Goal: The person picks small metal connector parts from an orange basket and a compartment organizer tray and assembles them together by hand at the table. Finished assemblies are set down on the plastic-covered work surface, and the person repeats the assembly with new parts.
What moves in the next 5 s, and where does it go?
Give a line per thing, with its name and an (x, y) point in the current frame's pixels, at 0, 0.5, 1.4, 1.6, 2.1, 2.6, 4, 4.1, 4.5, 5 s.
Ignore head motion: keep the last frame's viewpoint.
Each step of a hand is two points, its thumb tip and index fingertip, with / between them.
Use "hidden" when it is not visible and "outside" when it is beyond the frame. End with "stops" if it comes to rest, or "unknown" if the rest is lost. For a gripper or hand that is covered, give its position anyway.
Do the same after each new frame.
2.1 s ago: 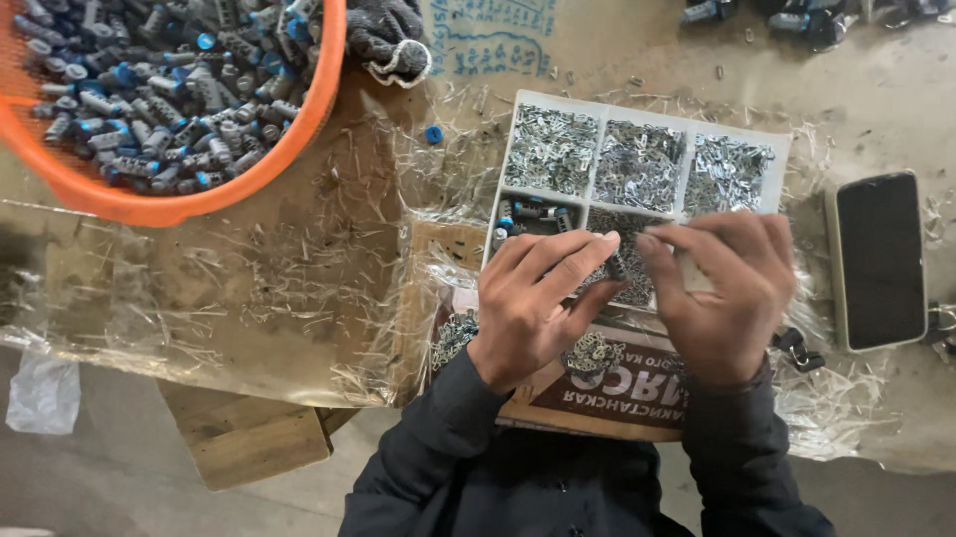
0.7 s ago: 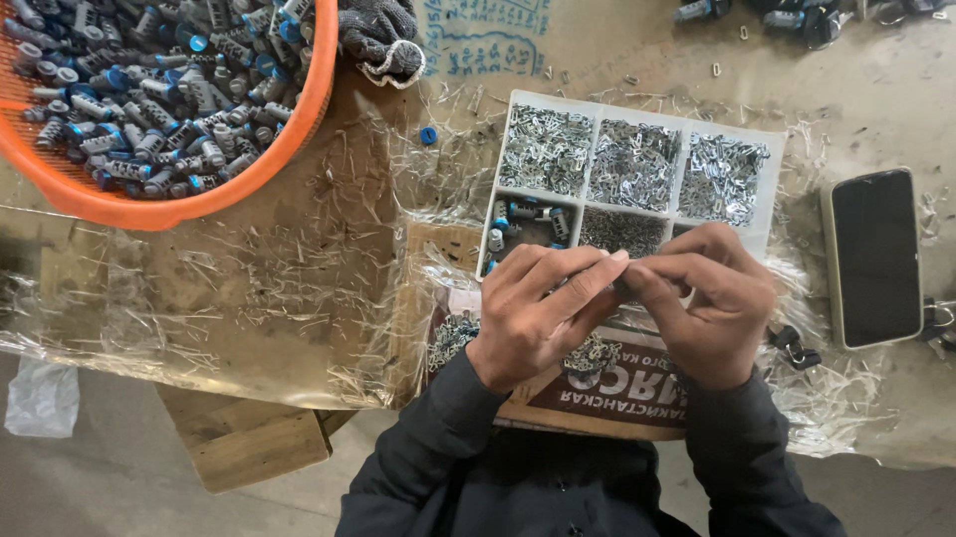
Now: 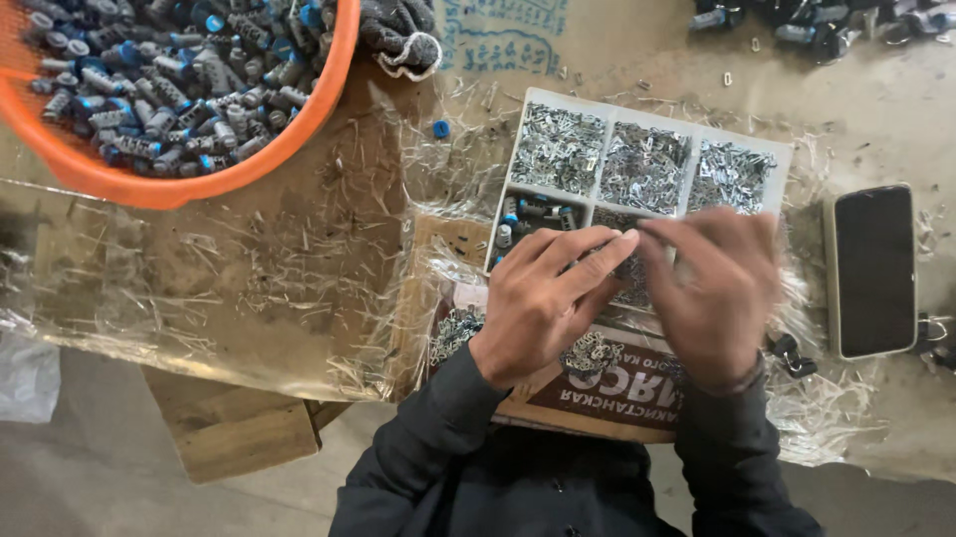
gray slotted cylinder with blue cap: (629, 265) (623, 268) (618, 278) (617, 278) (612, 278) (613, 284) (617, 273) (613, 273) (613, 280) (620, 282)
left hand: (615, 282)/(630, 234) (622, 288)/(614, 248) (619, 291)/(606, 253) (618, 292)/(605, 255) (614, 290)/(604, 257) (612, 288)/(613, 253) (615, 291)/(608, 251) (615, 290)/(607, 250) (612, 289)/(604, 253) (618, 292)/(611, 257)
right hand: (641, 238)/(649, 232) (645, 259)/(651, 250) (643, 261)/(640, 261) (642, 264)/(639, 261) (629, 281)/(634, 266) (639, 288)/(646, 270) (644, 243)/(655, 238) (652, 250)/(664, 249) (636, 270)/(641, 263) (639, 267)/(643, 268)

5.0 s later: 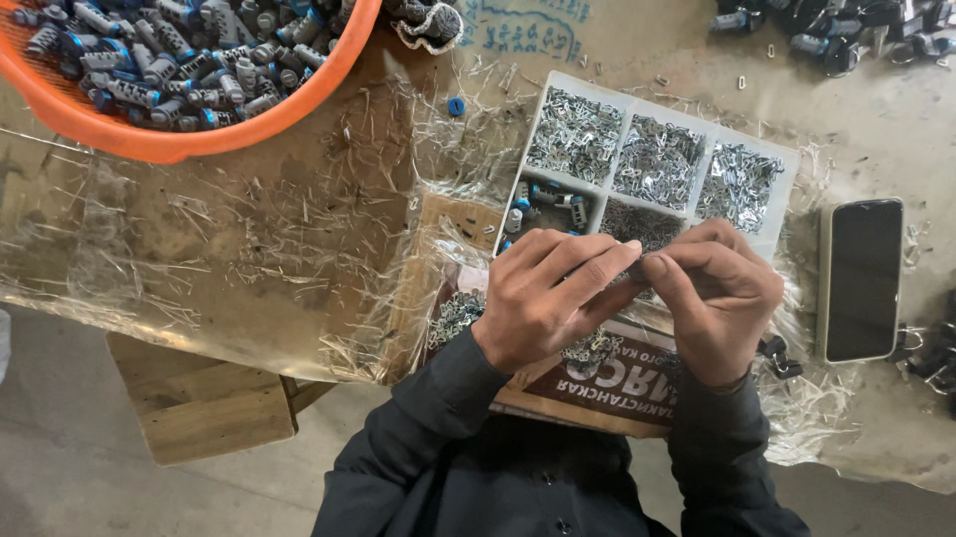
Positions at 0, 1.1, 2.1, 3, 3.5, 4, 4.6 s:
left hand: (635, 282)/(635, 244) (628, 279)/(630, 241) (628, 279)/(635, 244) (620, 272)/(625, 236) (620, 276)/(625, 240) (615, 272)/(626, 236) (634, 286)/(635, 255)
right hand: (653, 259)/(656, 261) (663, 234)/(667, 226) (656, 236)/(670, 220) (653, 238)/(660, 235) (650, 242)/(658, 233) (638, 271)/(646, 254) (685, 264)/(681, 248)

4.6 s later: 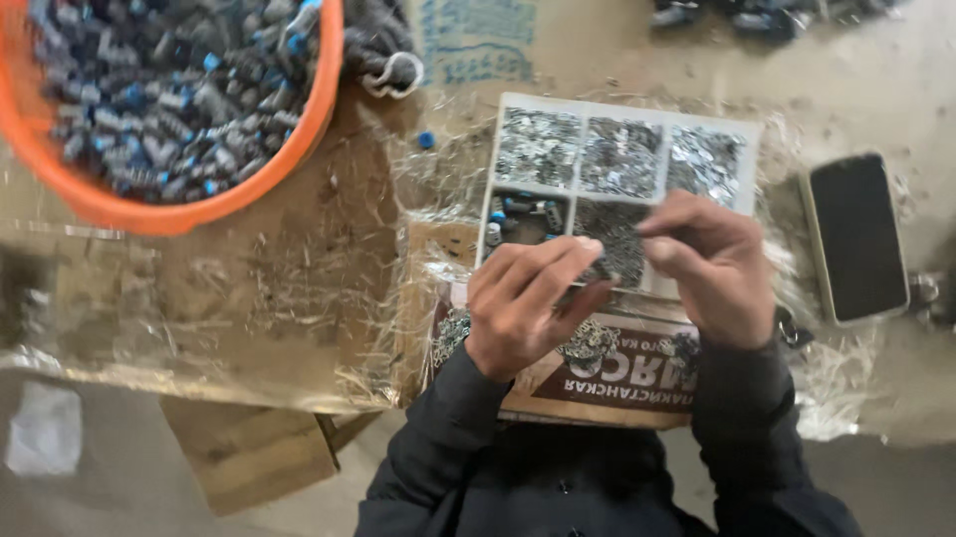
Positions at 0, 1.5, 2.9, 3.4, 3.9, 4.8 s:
gray slotted cylinder with blue cap: (597, 268) (541, 415) (614, 432) (602, 428) (457, 407) (601, 428)
left hand: (602, 275)/(590, 245) (554, 437)/(532, 395) (607, 455)/(612, 411) (585, 446)/(589, 412) (474, 427)/(443, 392) (598, 450)/(592, 405)
right hand: (649, 247)/(644, 233) (591, 432)/(599, 399) (621, 422)/(646, 425) (608, 427)/(611, 403) (503, 418)/(510, 363) (623, 427)/(642, 423)

